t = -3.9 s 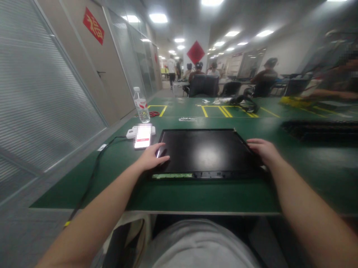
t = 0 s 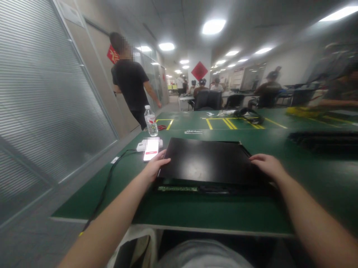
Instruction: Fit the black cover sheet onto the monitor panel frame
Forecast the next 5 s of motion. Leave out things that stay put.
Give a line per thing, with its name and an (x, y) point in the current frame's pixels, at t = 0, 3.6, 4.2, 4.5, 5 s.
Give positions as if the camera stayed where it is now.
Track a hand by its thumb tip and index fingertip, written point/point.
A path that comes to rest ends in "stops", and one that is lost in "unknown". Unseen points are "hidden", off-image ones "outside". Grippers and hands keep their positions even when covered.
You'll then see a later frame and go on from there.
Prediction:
black cover sheet: (210, 161) hidden (273, 148) stops
left hand: (171, 160)/(170, 150) (176, 170)/(176, 164) stops

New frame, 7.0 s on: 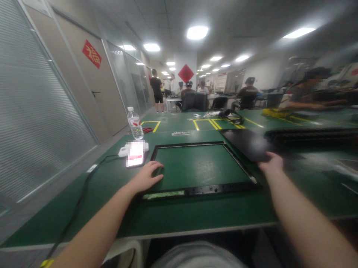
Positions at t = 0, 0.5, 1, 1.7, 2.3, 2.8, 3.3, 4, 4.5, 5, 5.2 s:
black cover sheet: hidden hidden (219, 144) (194, 155) (189, 157) (189, 157) (190, 158) (191, 159) stops
left hand: (163, 175)/(164, 168) (163, 172)/(163, 165) (156, 158)/(154, 154) (146, 155)/(151, 150) (145, 155)/(149, 147) (145, 156)/(148, 148) (149, 157)/(150, 150) (150, 156)/(151, 151) (152, 157)/(153, 151) (153, 159)/(155, 154) (153, 160)/(155, 155)

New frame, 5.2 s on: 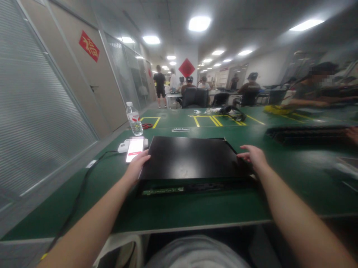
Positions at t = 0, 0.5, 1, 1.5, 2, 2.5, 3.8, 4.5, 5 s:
right hand: (243, 147)/(241, 148) (242, 147)/(239, 150) (240, 149)/(238, 151) (238, 152)/(237, 155) stops

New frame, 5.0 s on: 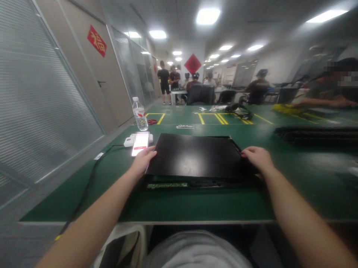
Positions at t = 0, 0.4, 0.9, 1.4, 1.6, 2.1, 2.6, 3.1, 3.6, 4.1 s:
left hand: (159, 152)/(159, 148) (158, 152)/(158, 147) (160, 157)/(159, 153) (160, 159)/(159, 157) (160, 159)/(159, 157) (158, 160)/(158, 156) (147, 147)/(139, 136) (149, 143)/(136, 131) (152, 142)/(143, 126) (154, 143)/(144, 128)

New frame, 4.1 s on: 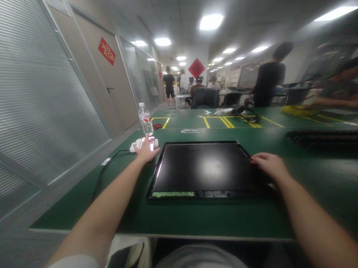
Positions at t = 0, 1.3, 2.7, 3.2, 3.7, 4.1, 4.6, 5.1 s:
left hand: (159, 148)/(150, 133) (161, 163)/(159, 164) (165, 161)/(159, 161) (165, 163)/(165, 162) (165, 163)/(166, 162) (165, 161)/(165, 156) (170, 159)/(159, 150) (170, 159)/(162, 148)

